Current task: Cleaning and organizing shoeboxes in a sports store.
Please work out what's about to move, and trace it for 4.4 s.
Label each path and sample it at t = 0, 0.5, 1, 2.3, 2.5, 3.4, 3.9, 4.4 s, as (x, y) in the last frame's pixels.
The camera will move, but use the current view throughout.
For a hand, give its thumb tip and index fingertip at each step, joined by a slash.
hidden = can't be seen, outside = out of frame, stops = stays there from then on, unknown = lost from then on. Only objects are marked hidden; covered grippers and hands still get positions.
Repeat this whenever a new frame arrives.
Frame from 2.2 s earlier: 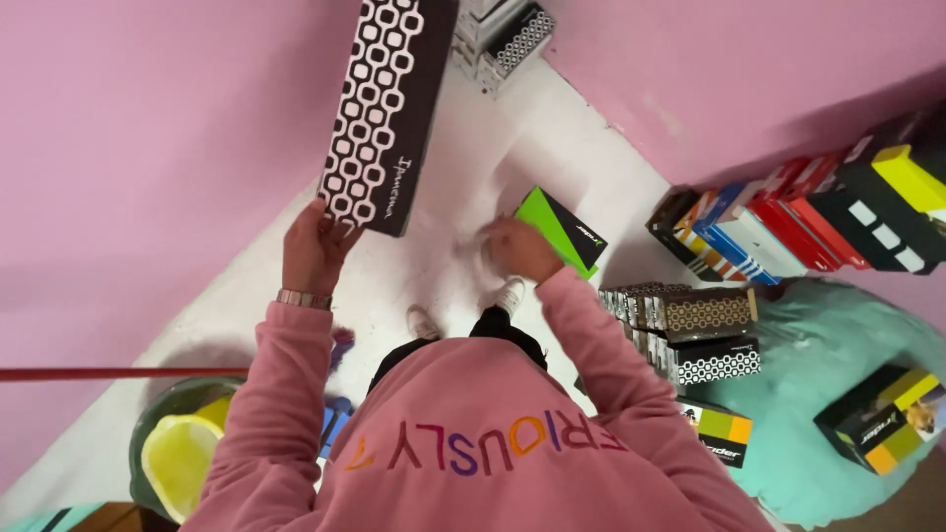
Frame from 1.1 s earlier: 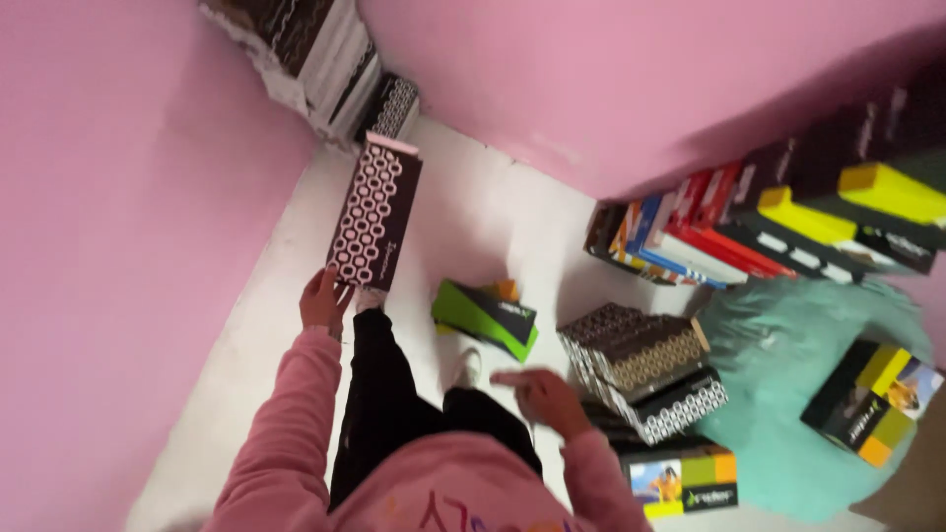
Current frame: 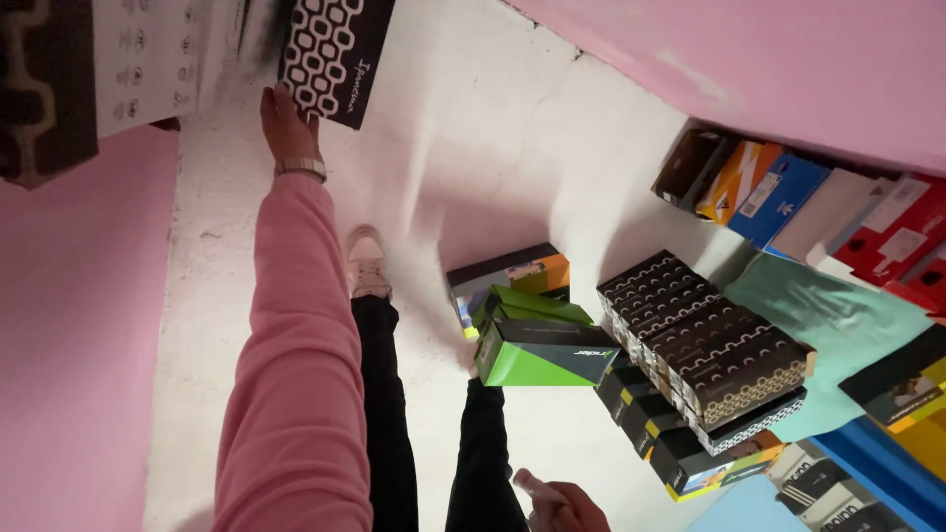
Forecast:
black Ipanema shoebox with white pattern: (755, 421) (755, 421) (755, 421) (754, 429) (790, 480) outside outside outside
off-white cleaning cloth: (538, 499) (530, 512) outside (646, 436) (657, 471) outside outside outside
left hand: (274, 87)/(267, 80) (289, 139)/(302, 147) (521, 357)/(508, 350) (676, 414)/(678, 397) (708, 465)/(712, 447) outside outside outside
right hand: (568, 503)/(543, 491) (551, 518)/(534, 500) outside (677, 430)/(672, 417) (686, 469)/(684, 452) outside outside outside

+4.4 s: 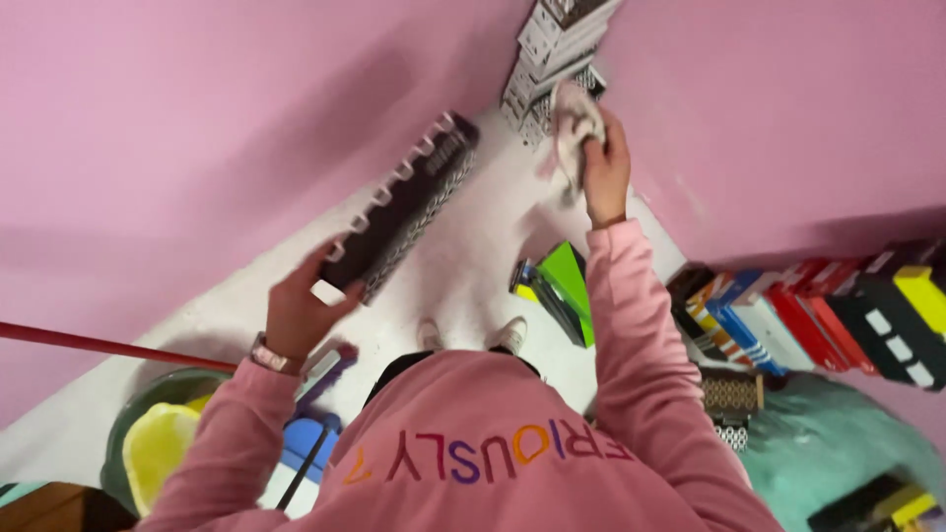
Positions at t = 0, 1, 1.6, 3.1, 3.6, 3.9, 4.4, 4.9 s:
black Ipanema shoebox with white pattern: (402, 207) (458, 190) (606, 215) (567, 102) (566, 100) (570, 96) (582, 96) (582, 96)
off-white cleaning cloth: (573, 133) (424, 285) (570, 302) hidden hidden hidden (588, 298) (624, 444)
left hand: (359, 287)/(340, 237) (350, 226)/(382, 217) (494, 229)/(515, 230) (528, 111)/(518, 112) (536, 115)/(530, 128) (538, 106)/(529, 130) (556, 197)/(549, 208) (640, 334)/(622, 334)
right hand: (586, 138)/(584, 106) (459, 304)/(437, 286) (583, 272)/(566, 254) unknown

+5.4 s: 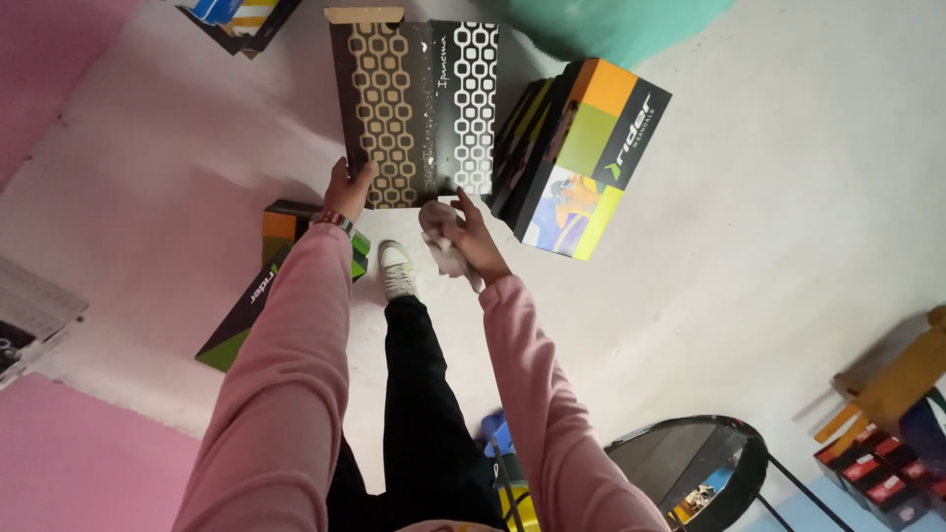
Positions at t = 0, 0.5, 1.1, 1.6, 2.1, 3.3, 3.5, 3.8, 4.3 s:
brown Ipanema shoebox with gold pattern: (381, 112) (360, 137) outside outside outside outside outside outside outside
off-white cleaning cloth: (446, 241) (424, 265) (319, 531) outside outside outside outside outside outside
left hand: (373, 164)/(352, 157) (357, 195)/(359, 186) (217, 523)/(203, 481) outside outside outside outside outside outside
right hand: (446, 229)/(456, 189) (419, 257)/(426, 210) outside/(278, 485) outside outside outside outside outside outside

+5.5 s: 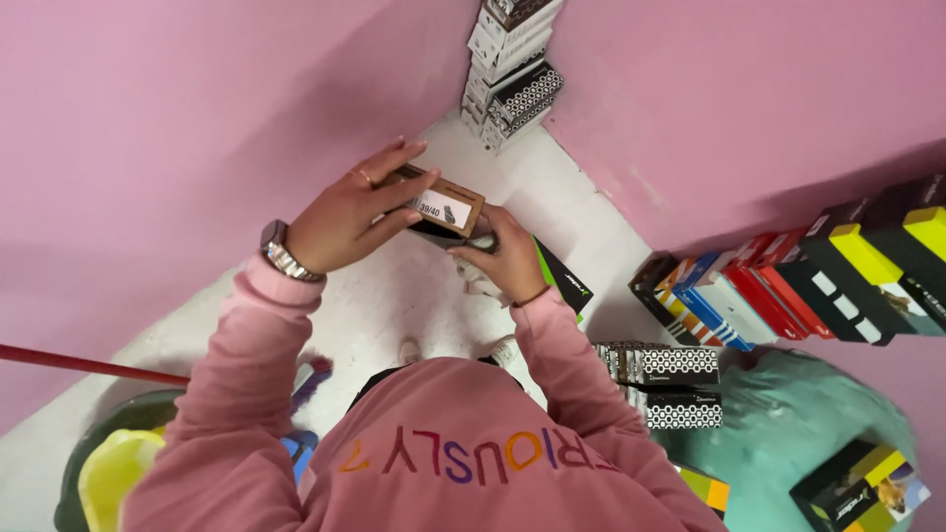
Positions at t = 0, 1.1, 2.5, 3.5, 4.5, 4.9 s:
brown Ipanema shoebox with gold pattern: (439, 211) (435, 203) (436, 243) (452, 237) (401, 150) (479, 201)
off-white cleaning cloth: (476, 269) (486, 265) (504, 283) (506, 277) (509, 264) (532, 221)
left hand: (413, 217)/(435, 175) (398, 192)/(406, 149) (414, 204)/(418, 170) (427, 228)/(453, 176) (306, 159)/(291, 97) (417, 289)/(437, 274)
right hand: (451, 256)/(472, 204) (461, 244)/(487, 196) (472, 262)/(474, 211) (484, 251)/(485, 205) (521, 244)/(511, 230) (547, 201)/(531, 175)

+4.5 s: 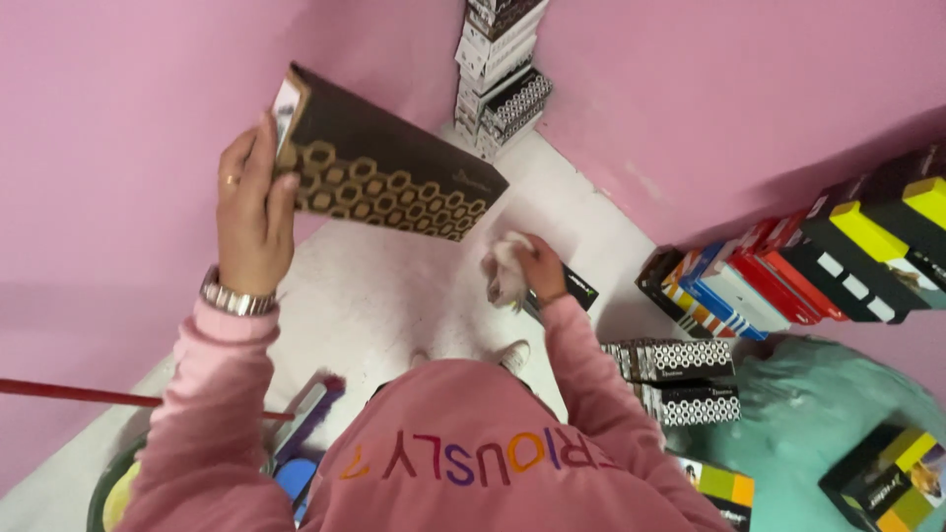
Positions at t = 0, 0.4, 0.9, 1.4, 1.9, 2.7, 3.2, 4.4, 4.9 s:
brown Ipanema shoebox with gold pattern: (384, 166) (469, 209) (443, 223) (507, 259) (642, 180) outside outside outside hidden
off-white cleaning cloth: (506, 269) (522, 224) (441, 216) (553, 276) (653, 248) (622, 149) (595, 226) (598, 187) (686, 185)
left hand: (293, 182)/(274, 123) (410, 299)/(427, 283) (379, 325)/(412, 307) (423, 322)/(461, 317) (526, 219)/(504, 200) (460, 12)/(454, 15) outside (581, 45)/(586, 42) (673, 205)/(671, 199)
right hand: (516, 248)/(505, 235) (535, 203)/(517, 179) (456, 242)/(435, 224) (577, 222)/(537, 217) (692, 204)/(681, 192) (648, 139)/(646, 129) (627, 210)/(620, 234) (635, 195)/(614, 199) (651, 272)/(631, 265)

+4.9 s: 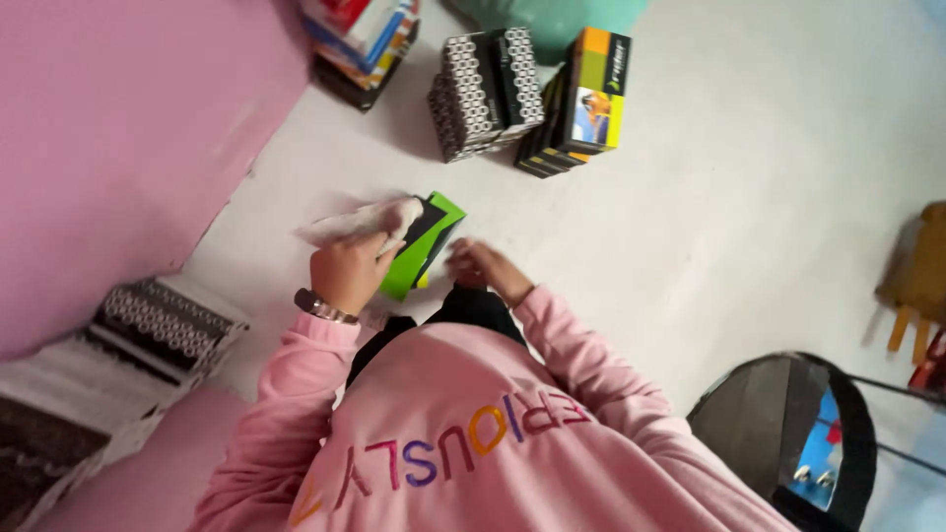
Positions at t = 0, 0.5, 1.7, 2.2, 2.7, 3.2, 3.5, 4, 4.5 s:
black Ipanema shoebox with white pattern: (471, 84) (471, 84) (487, 72) (633, 189) (762, 201) (911, 355) (885, 371) (847, 250) (789, 244)
off-white cleaning cloth: (362, 225) (557, 205) (574, 248) (704, 149) (657, 354) (844, 380) outside (775, 344) (735, 365)
left hand: (399, 245)/(386, 242) (532, 198)/(522, 185) (462, 128)/(456, 133) (568, 248)/(561, 215) (671, 266)/(663, 235) (756, 357)/(772, 340) (768, 374)/(789, 335) (755, 292)/(748, 285) (715, 307)/(707, 295)
right hand: (470, 238)/(449, 244) (563, 214)/(550, 212) (585, 248)/(572, 251) (666, 187)/(690, 153) (667, 365)/(661, 344) (815, 402)/(864, 385) outside (765, 380)/(765, 353) (742, 383)/(749, 361)

